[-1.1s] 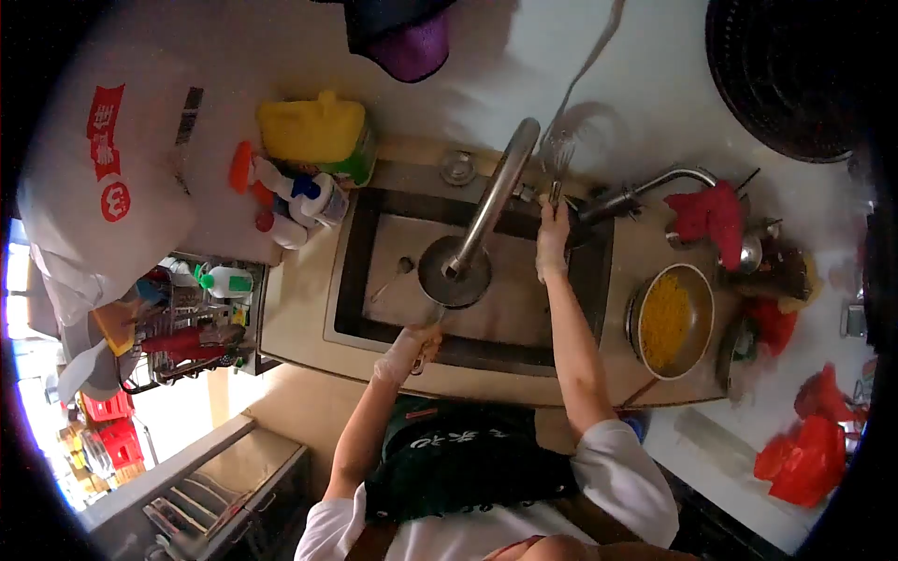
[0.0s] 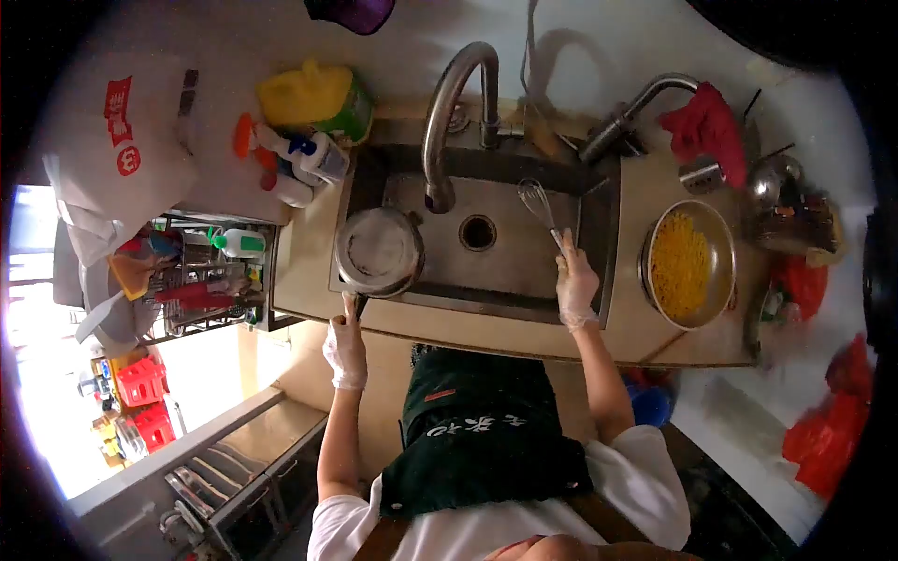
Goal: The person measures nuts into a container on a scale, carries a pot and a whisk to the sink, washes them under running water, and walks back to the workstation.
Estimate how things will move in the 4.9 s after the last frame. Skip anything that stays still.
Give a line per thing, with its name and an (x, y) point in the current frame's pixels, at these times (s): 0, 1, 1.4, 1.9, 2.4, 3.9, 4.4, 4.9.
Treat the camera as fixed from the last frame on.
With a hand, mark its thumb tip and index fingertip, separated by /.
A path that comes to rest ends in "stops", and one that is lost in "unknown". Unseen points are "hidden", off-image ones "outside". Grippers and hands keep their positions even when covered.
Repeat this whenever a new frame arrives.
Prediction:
small steel saucepan: (379, 254) (380, 335) (274, 417) (201, 418) (149, 404) (126, 435) (141, 470) (164, 507)
metal wire whisk: (544, 217) (399, 347) (283, 415) (202, 412) (148, 397) (124, 431) (139, 467) (162, 504)
left hand: (351, 325)/(344, 294) (376, 402)/(381, 402) (302, 454)/(309, 448) (223, 435)/(228, 434) (159, 408)/(161, 407) (123, 425)/(126, 425) (136, 460)/(138, 461) (158, 498)/(159, 497)
right hand: (562, 258)/(568, 231) (520, 374)/(532, 356) (392, 374)/(395, 360) (300, 348)/(311, 342) (173, 329)/(179, 327) (132, 370)/(133, 367) (133, 403)/(134, 401) (157, 478)/(159, 478)

